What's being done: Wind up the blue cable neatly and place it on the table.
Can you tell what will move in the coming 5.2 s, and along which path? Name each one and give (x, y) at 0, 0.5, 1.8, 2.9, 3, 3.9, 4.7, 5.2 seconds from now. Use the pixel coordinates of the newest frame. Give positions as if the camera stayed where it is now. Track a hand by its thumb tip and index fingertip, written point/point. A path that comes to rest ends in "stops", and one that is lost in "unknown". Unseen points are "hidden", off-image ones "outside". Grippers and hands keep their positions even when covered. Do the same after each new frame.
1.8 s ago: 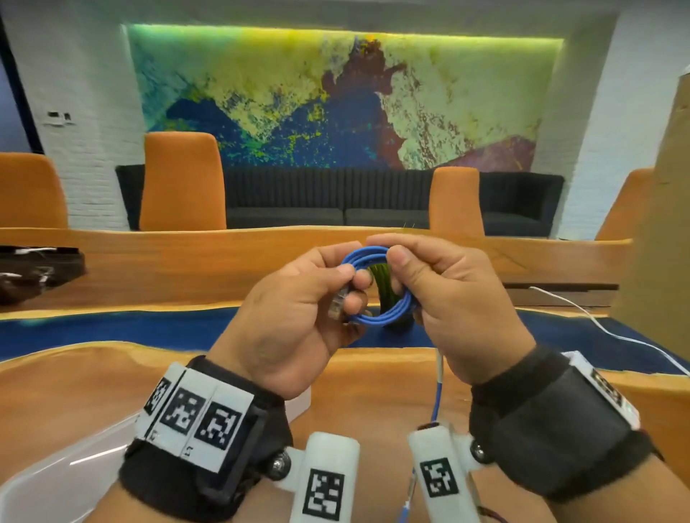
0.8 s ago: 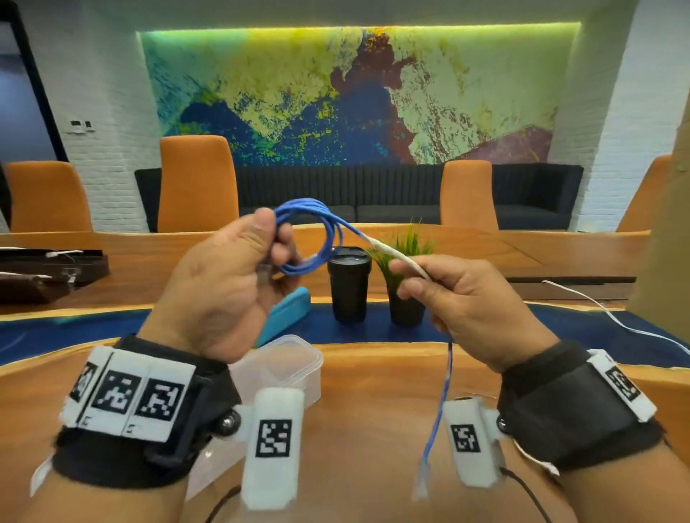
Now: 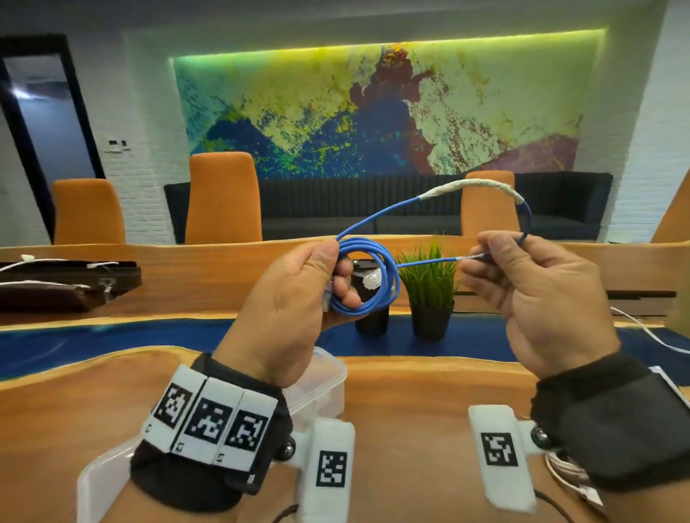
blue network cable: (363, 276) (399, 300) (349, 257) (407, 269) (387, 259) (421, 290) (418, 299) (383, 304)
left hand: (329, 238)/(350, 270) (372, 260)/(379, 299) (308, 227)/(340, 247) (357, 239)/(385, 269) (342, 229)/(376, 258) (380, 241)/(405, 282) (384, 263)/(403, 299) (353, 262)/(368, 298)
right hand: (503, 238)/(481, 237) (433, 270)/(392, 313) (471, 293)/(465, 297) (393, 292)/(385, 290) (391, 298)/(373, 279) (432, 313)/(423, 318) (475, 251)/(454, 245) (442, 311)/(439, 321)

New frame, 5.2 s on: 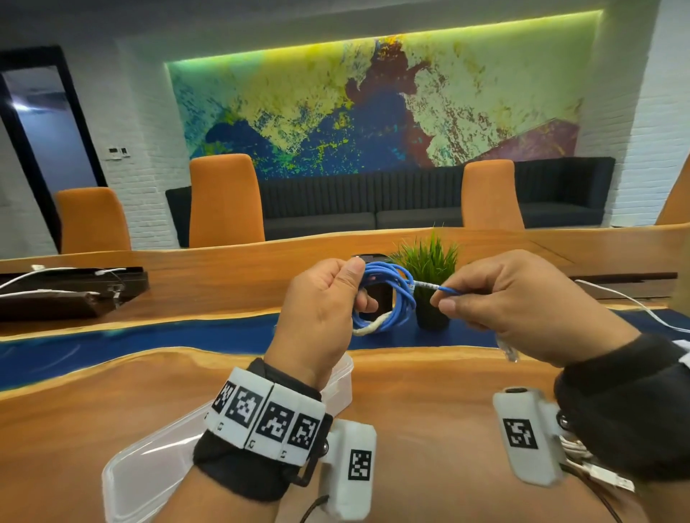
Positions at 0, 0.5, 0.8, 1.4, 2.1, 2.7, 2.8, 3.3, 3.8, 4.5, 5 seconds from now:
blue network cable: (383, 297) (387, 303) (399, 298) (429, 344) (420, 318) (400, 292) (402, 290) (393, 290) (428, 324) (432, 330) (428, 350)
left hand: (353, 257)/(369, 290) (370, 265)/(390, 304) (392, 275)/(389, 304) (431, 319)/(427, 334) (399, 296)/(418, 291) (381, 270)/(396, 265) (380, 268)/(395, 260) (378, 275)/(385, 277) (416, 305)/(401, 317) (420, 310)/(424, 316) (427, 319)/(420, 320)
right hand: (440, 301)/(437, 310) (390, 303)/(384, 299) (397, 323)/(413, 331) (441, 250)/(445, 275) (439, 264)/(427, 265) (435, 273)/(405, 283) (431, 261)/(396, 291) (443, 291)/(432, 297) (458, 259)/(442, 264) (448, 269)/(433, 275) (429, 298)/(417, 299)

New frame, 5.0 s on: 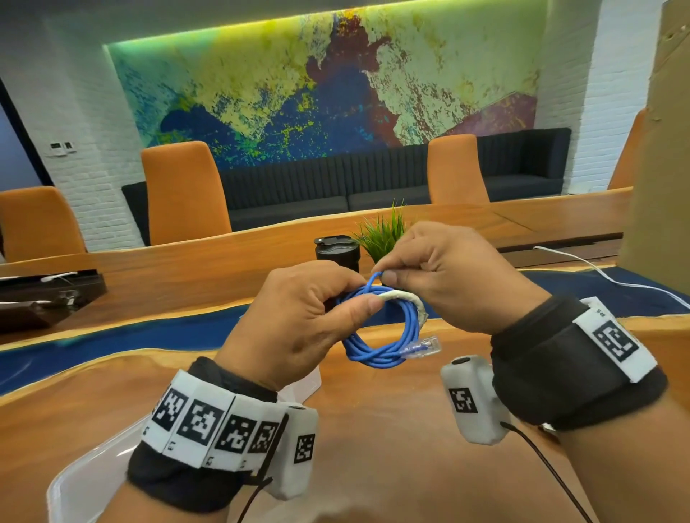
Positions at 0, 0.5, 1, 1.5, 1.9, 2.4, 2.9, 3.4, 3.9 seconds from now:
blue network cable: (383, 326) (374, 303) (381, 292) (358, 276) (360, 265) (378, 287) (377, 303) (400, 290) (527, 332)
left hand: (377, 294)/(373, 296) (367, 284)/(365, 274) (375, 285)/(386, 251) (349, 256)/(356, 279) (348, 248)/(365, 260) (367, 260)/(385, 237) (369, 264)/(385, 260) (391, 259)/(391, 247) (418, 296)/(418, 266)
right hand: (382, 274)/(370, 276) (389, 276)/(366, 284) (370, 301)/(380, 310) (373, 268)/(374, 249) (384, 251)/(357, 199) (376, 235)/(379, 241) (384, 244)/(373, 263) (400, 233)/(407, 252) (526, 305)/(539, 321)

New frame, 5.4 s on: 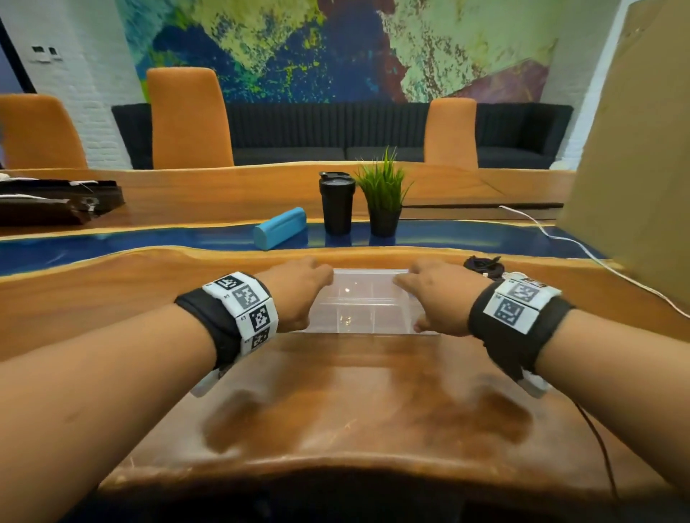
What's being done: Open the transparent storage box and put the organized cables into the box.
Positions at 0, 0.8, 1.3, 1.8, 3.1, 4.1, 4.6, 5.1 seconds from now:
blue network cable: hidden (441, 267) (441, 267) (441, 267) (423, 220) (313, 342) (306, 348) (266, 358)
transparent storage box with hinged lid: (364, 303) (352, 301) (328, 312) (317, 305) (325, 300) (320, 317) (321, 322) (311, 335)
left hand: (304, 316)/(330, 282) (297, 308)/(307, 304) (287, 244)/(282, 250) (240, 282)/(241, 296) (242, 261)/(256, 263) (234, 261)/(246, 263) (236, 261)/(245, 263) (221, 298)/(227, 289)
right hand: (411, 328)/(401, 288) (421, 313)/(409, 301) (378, 303)/(381, 301) (378, 269)/(363, 274) (417, 218)/(429, 223) (269, 317)/(285, 307) (290, 316)/(286, 315) (450, 221)/(444, 225)

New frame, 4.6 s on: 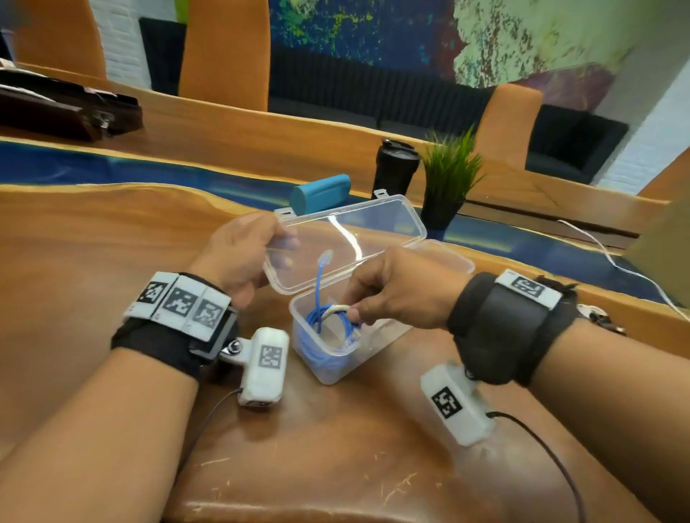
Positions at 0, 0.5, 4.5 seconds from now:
blue network cable: (328, 334) (334, 321) (334, 321)
transparent storage box with hinged lid: (372, 321) (332, 317) (329, 313)
left hand: (285, 226)/(296, 231) (243, 258)/(250, 249) (263, 224)/(274, 232)
right hand: (348, 313)/(342, 310) (558, 234)/(547, 236) (618, 330)/(602, 315)

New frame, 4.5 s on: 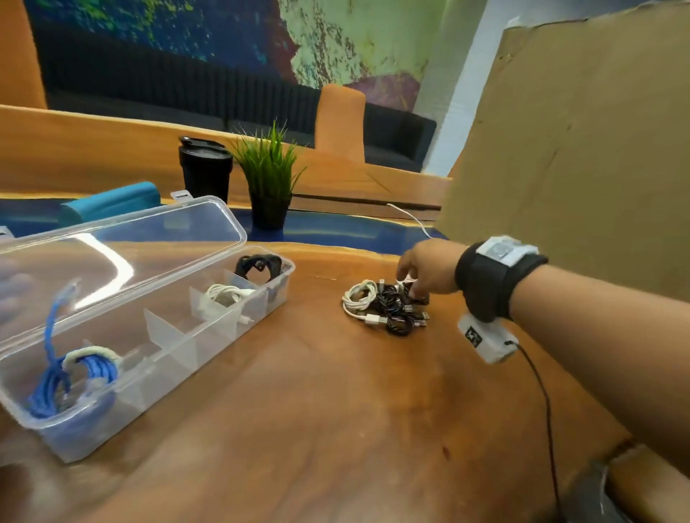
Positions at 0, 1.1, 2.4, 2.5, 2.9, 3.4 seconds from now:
coiled black cable: (414, 294) (271, 223) (261, 265) stops
left hand: (19, 263)/(51, 269) outside/(30, 270) unknown
right hand: (414, 296)/(404, 285) (283, 228)/(285, 222) (343, 211)/(336, 212) (385, 236)/(377, 239) unknown

